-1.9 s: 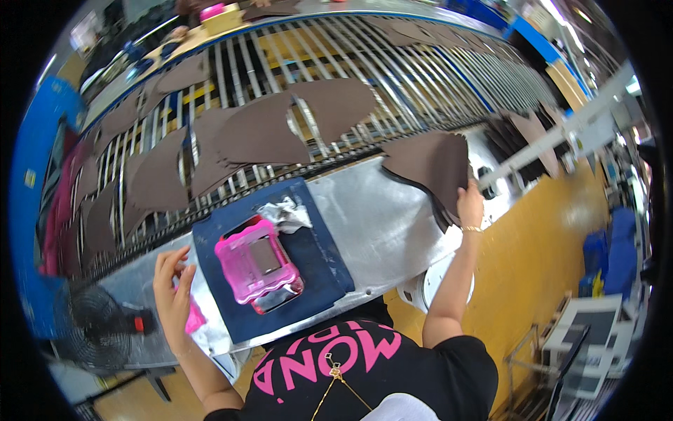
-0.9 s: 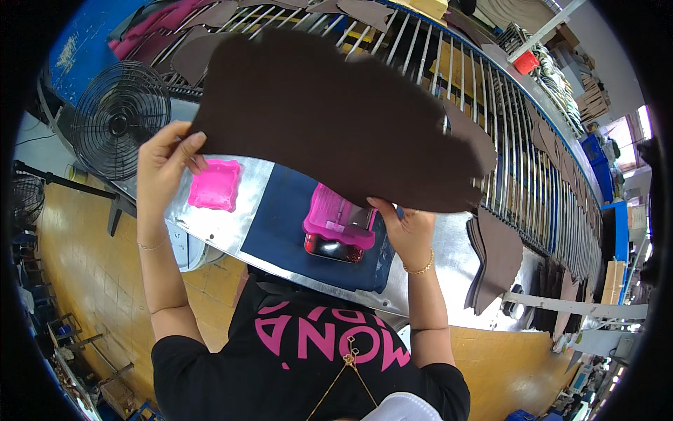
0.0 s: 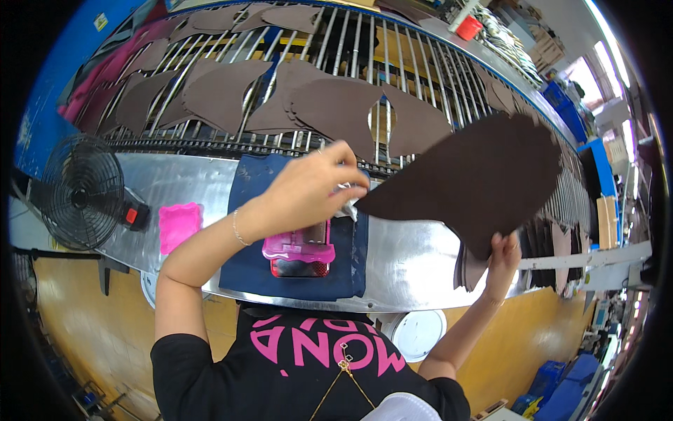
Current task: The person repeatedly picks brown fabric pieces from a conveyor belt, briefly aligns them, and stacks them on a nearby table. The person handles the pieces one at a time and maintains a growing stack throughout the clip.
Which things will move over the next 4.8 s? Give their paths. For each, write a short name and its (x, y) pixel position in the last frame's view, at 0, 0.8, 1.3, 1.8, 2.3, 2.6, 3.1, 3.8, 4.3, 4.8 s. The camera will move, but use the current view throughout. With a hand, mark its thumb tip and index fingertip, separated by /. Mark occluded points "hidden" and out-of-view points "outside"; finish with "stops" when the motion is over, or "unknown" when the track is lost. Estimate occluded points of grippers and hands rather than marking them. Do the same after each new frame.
brown scalloped fabric piece: (478, 179) (425, 140) stops
brown scalloped fabric piece: (482, 229) (482, 229) (481, 229) (482, 231) (501, 186) (382, 114) (287, 128) (452, 236) (450, 156) (422, 99)
left hand: (356, 197)/(357, 186) (200, 190)/(198, 172) (225, 175)/(226, 158) (232, 180)/(232, 160) (260, 184)/(259, 156) (256, 166)/(256, 141) (142, 189)/(143, 178) (326, 224)/(326, 219) (461, 93)/(463, 93) (315, 91)/(332, 38)
right hand: (495, 235)/(496, 242) (456, 162)/(462, 158) (474, 262)/(488, 270) (470, 258)/(483, 270) (504, 238)/(508, 228) (431, 207)/(436, 190) (326, 214)/(328, 206) (457, 270)/(458, 268) (484, 202)/(492, 192) (434, 135)/(433, 132)

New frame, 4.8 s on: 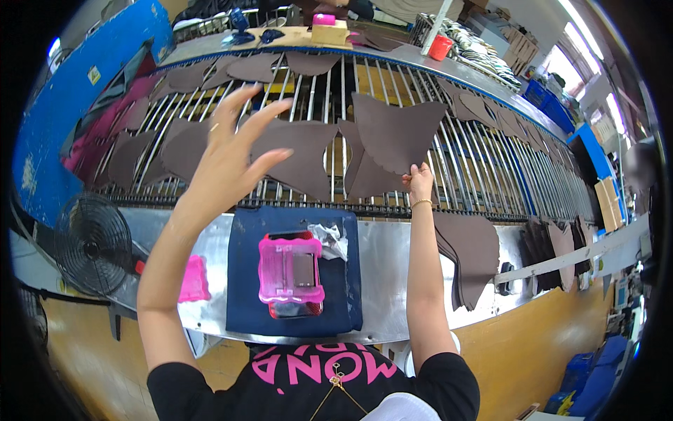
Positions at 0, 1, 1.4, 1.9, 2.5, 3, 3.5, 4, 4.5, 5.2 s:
brown scalloped fabric piece: (395, 132) (366, 145) stops
brown scalloped fabric piece: (471, 247) (470, 247) (470, 247) (474, 219) (245, 172) (266, 218) (419, 253) (430, 189) (470, 150) (410, 190)
left hand: (280, 153)/(284, 103) (218, 206)/(205, 174) (207, 217)/(191, 188) (235, 225)/(220, 190) (153, 222)/(150, 208) (188, 248)/(183, 240) (310, 257)/(312, 248) (337, 214)/(334, 209) (327, 171)/(330, 153) (350, 163)/(356, 144)
right hand: (413, 163)/(411, 161) (467, 281)/(484, 285) (467, 277)/(483, 284) (491, 253)/(497, 245) (316, 244)/(320, 227) (340, 262)/(338, 258) (431, 284)/(435, 279) (477, 256)/(475, 248) (494, 224)/(494, 215) (482, 173)/(477, 168)

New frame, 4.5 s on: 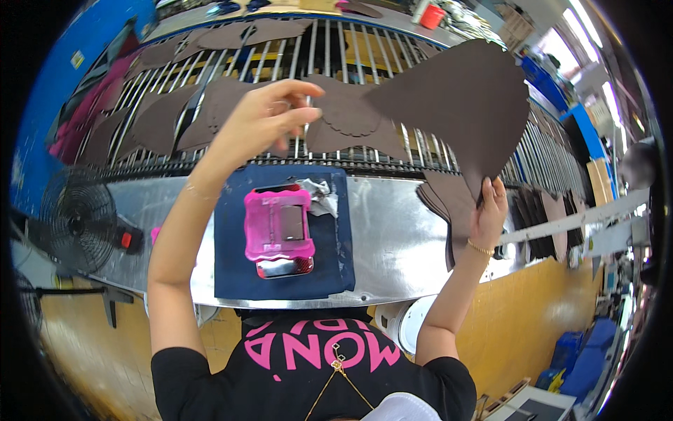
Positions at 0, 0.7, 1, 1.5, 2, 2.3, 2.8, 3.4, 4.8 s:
brown scalloped fabric piece: (463, 107) (401, 143) (377, 107) (361, 115) (351, 112) stops
brown scalloped fabric piece: (454, 205) (454, 205) (454, 205) (460, 211) (462, 212) (462, 208) (463, 207) (335, 92) (421, 171)
left hand: (315, 114)/(319, 98) (339, 111)/(345, 95) (329, 95)/(331, 97) (329, 109)/(331, 109) (310, 103)/(305, 95) (274, 114)/(276, 102) (279, 131)/(285, 121) (218, 129)/(222, 131) (311, 197)/(314, 179)
right hand: (489, 181)/(488, 173) (476, 127)/(471, 123) (506, 164)/(513, 156) (459, 256)/(475, 260) (463, 254)/(473, 258) (456, 244)/(470, 252) (465, 237)/(477, 237) (379, 192)/(386, 164) (491, 212)/(491, 216)

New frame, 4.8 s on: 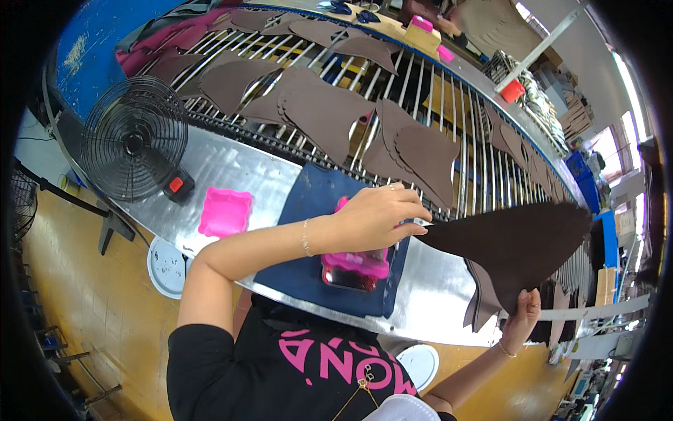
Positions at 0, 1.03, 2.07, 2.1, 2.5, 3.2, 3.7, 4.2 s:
brown scalloped fabric piece: (512, 244) (326, 44) (321, 52) stops
dark blue cloth mat: (336, 242) (336, 242) (336, 242) (336, 242) (344, 242) (356, 254) (356, 256) (349, 251)
left hand: (416, 230)/(424, 216) (277, 190)/(282, 181) (289, 210)/(287, 192) (292, 215)/(287, 194) (307, 216)/(299, 202) (314, 260)/(328, 237) (315, 262)/(328, 238) (297, 236)/(302, 203)
right hand: (525, 288)/(523, 291) (356, 64)/(355, 61) (407, 164)/(404, 144) (416, 182)/(413, 158) (452, 263)/(454, 241) (459, 268)/(460, 253) (493, 294)/(499, 290) (479, 311)/(497, 323)

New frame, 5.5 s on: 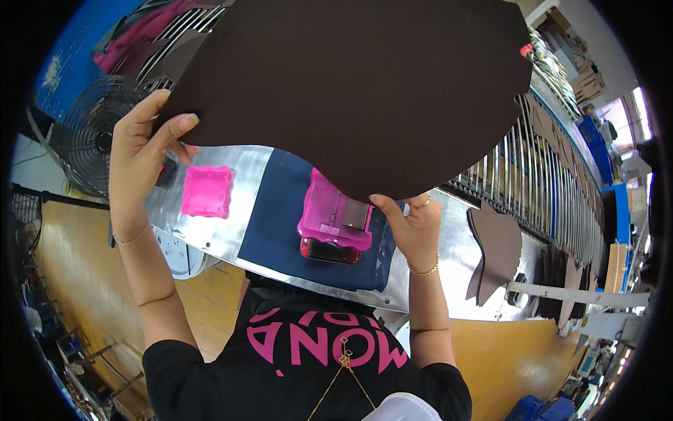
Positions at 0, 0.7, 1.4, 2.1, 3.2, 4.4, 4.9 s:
brown scalloped fabric piece: (357, 89) (445, 231) (502, 145) (426, 100) stops
brown scalloped fabric piece: (497, 247) (497, 247) (497, 247) (497, 247) (493, 249) (378, 85) (333, 108)
left hand: (186, 119)/(188, 101) (325, 189)/(328, 182) (336, 196)/(354, 172) (268, 179)/(279, 158) (318, 185)/(327, 171) (241, 110)/(248, 97) (200, 152)/(201, 148)
right hand: (371, 200)/(380, 186) (439, 261)/(442, 255) (475, 189)/(481, 182) (474, 215)/(472, 212) (496, 294)/(504, 294) (416, 195)/(429, 180) (378, 209)/(380, 207)

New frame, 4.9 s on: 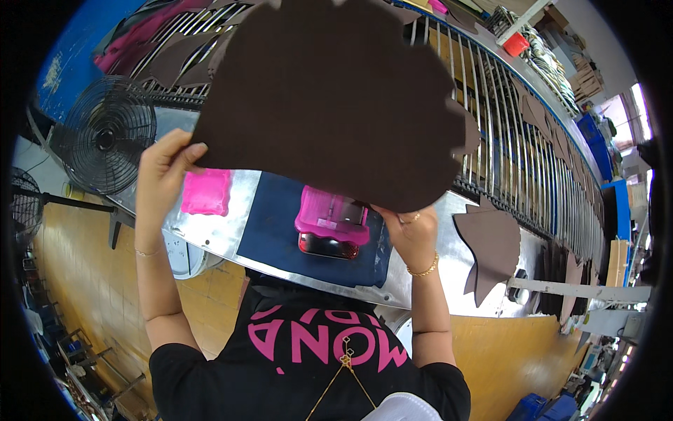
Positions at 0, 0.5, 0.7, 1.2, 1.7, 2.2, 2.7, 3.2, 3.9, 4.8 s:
brown scalloped fabric piece: (331, 105) (479, 233) (507, 215) (461, 132) (440, 135) (440, 135) (440, 135) (440, 135) (440, 135) hidden
brown scalloped fabric piece: (493, 247) (493, 247) (493, 247) (493, 247) (493, 247) (503, 244) (557, 189) (347, 77) (427, 220) (524, 157)
left hand: (200, 148)/(201, 145) (353, 202)/(352, 196) (399, 206)/(402, 191) (273, 161)/(277, 135) (253, 165)/(256, 136) (295, 160)/(301, 131) (327, 153)/(334, 125) (200, 115)/(203, 102) (310, 175)/(312, 170) (519, 116)/(522, 111)
right hand: (376, 205)/(378, 202) (470, 263)/(473, 258) (512, 259)/(514, 249) (492, 178)/(494, 171) (503, 202)/(511, 202) (480, 281)/(489, 290) (540, 271)/(538, 265) (379, 193)/(391, 180) (424, 250)/(429, 244) (479, 186)/(477, 185)

